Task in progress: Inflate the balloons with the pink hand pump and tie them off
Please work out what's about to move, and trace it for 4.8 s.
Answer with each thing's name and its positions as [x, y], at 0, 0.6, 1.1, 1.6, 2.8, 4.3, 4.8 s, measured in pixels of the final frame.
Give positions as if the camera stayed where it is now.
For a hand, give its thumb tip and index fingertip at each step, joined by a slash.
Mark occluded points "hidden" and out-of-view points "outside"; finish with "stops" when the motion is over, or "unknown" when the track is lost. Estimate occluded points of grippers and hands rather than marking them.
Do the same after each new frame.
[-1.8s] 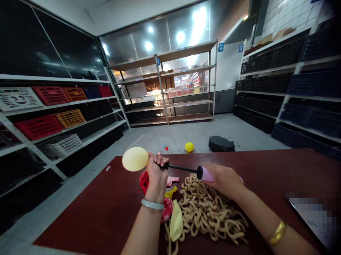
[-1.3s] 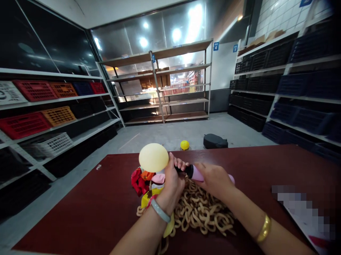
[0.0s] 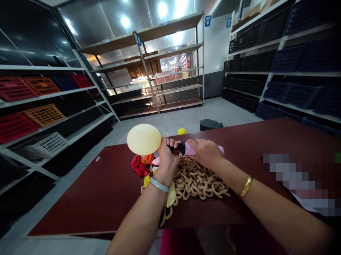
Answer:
pale yellow balloon: [144, 139] [134, 140] [144, 137] [121, 145] [134, 142] [137, 136] [125, 143]
pink hand pump: [198, 149] [202, 148] [198, 150] [207, 145] [204, 147] [200, 148] [206, 147]
left hand: [165, 134]/[168, 143] [156, 133]/[160, 143] [166, 132]/[168, 142] [146, 134]/[150, 143] [161, 134]/[163, 144] [164, 133]/[165, 143] [155, 134]/[156, 143]
right hand: [189, 155]/[188, 141] [194, 152]/[193, 140] [190, 153]/[191, 141] [198, 149]/[198, 136] [194, 152]/[193, 140] [192, 153]/[192, 142] [197, 151]/[196, 138]

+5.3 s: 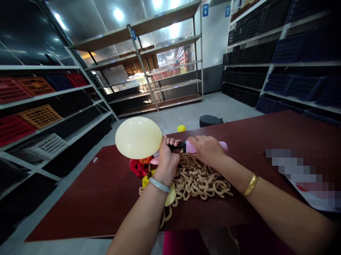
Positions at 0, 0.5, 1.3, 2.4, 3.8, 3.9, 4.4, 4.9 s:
pale yellow balloon: [139, 137] [115, 144] [115, 142] [105, 142] [110, 146] [118, 142] [128, 135] [106, 146]
pink hand pump: [199, 147] [206, 144] [202, 144] [201, 144] [204, 145] [203, 146] [196, 148] [204, 146]
left hand: [162, 133]/[167, 144] [147, 132]/[149, 141] [148, 133]/[148, 142] [144, 132]/[146, 141] [148, 132]/[151, 142] [157, 133]/[159, 142] [162, 132]/[165, 143] [146, 132]/[149, 142]
right hand: [192, 152]/[191, 141] [199, 148]/[198, 136] [197, 147]/[195, 137] [196, 147]/[196, 136] [197, 148]/[197, 136] [195, 149]/[195, 137] [191, 152]/[192, 141] [197, 148]/[197, 136]

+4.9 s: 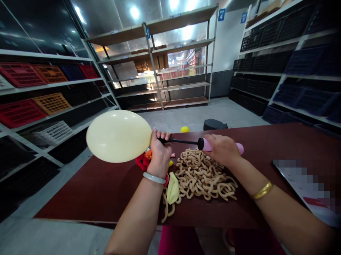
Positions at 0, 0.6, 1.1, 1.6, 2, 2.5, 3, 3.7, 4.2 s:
pale yellow balloon: [119, 136] [138, 128] [124, 134] [140, 133] [136, 127] [169, 111] [203, 109] [212, 102] [209, 89]
pink hand pump: [215, 146] [207, 148] [219, 144] [207, 149] [228, 141] [248, 153] stops
left hand: [157, 127]/[158, 137] [172, 130]/[173, 140] [161, 128]/[163, 137] [171, 130]/[176, 141] [166, 127]/[173, 123] [191, 135]/[195, 135] [206, 152]/[207, 160] [209, 146]/[206, 152] [188, 132]/[187, 140]
right hand: [204, 148]/[205, 137] [198, 152]/[200, 142] [206, 148]/[207, 137] [196, 153]/[200, 145] [217, 145]/[226, 140] [200, 144]/[200, 133] [199, 144]/[199, 141] [204, 142]/[204, 136] [203, 143]/[199, 140]

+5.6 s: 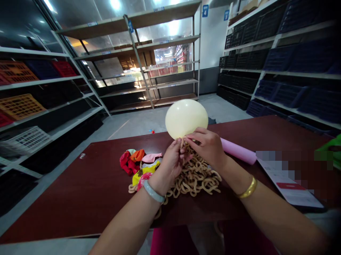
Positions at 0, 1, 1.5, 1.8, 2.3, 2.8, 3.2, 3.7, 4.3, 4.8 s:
pale yellow balloon: [186, 119] [169, 120] [167, 110] [188, 105] [176, 117] [173, 119] [176, 121] [178, 115] [176, 112] [176, 112]
left hand: [184, 139]/[184, 142] [171, 135]/[169, 140] [175, 136]/[171, 140] [174, 136]/[171, 141] [173, 136]/[176, 141] [178, 138]/[179, 144] [179, 138]/[180, 145] [180, 138]/[181, 145] stops
right hand: [188, 139]/[185, 139] [164, 133]/[165, 141] [173, 141]/[168, 140] unknown

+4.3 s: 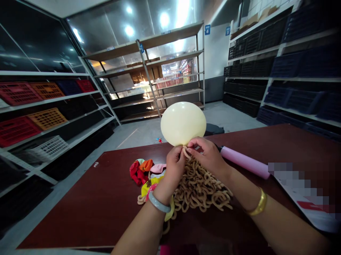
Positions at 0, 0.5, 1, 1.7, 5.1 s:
pale yellow balloon: [183, 124] [184, 124] [183, 124] [180, 119] [169, 137]
right hand: [188, 149]/[189, 149] [191, 148]/[191, 150] [189, 150]/[189, 148] [190, 150]/[189, 153] [167, 169]/[168, 165]

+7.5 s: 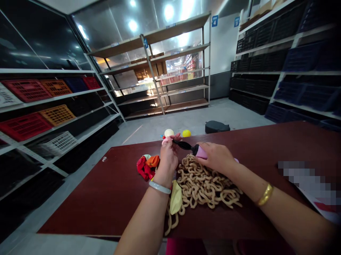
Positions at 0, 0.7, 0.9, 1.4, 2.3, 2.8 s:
left hand: [170, 136]/[173, 137] [178, 138]/[172, 130] [172, 135]/[172, 130] [163, 135]/[166, 128] [175, 136]/[178, 134] [182, 138]/[185, 138]

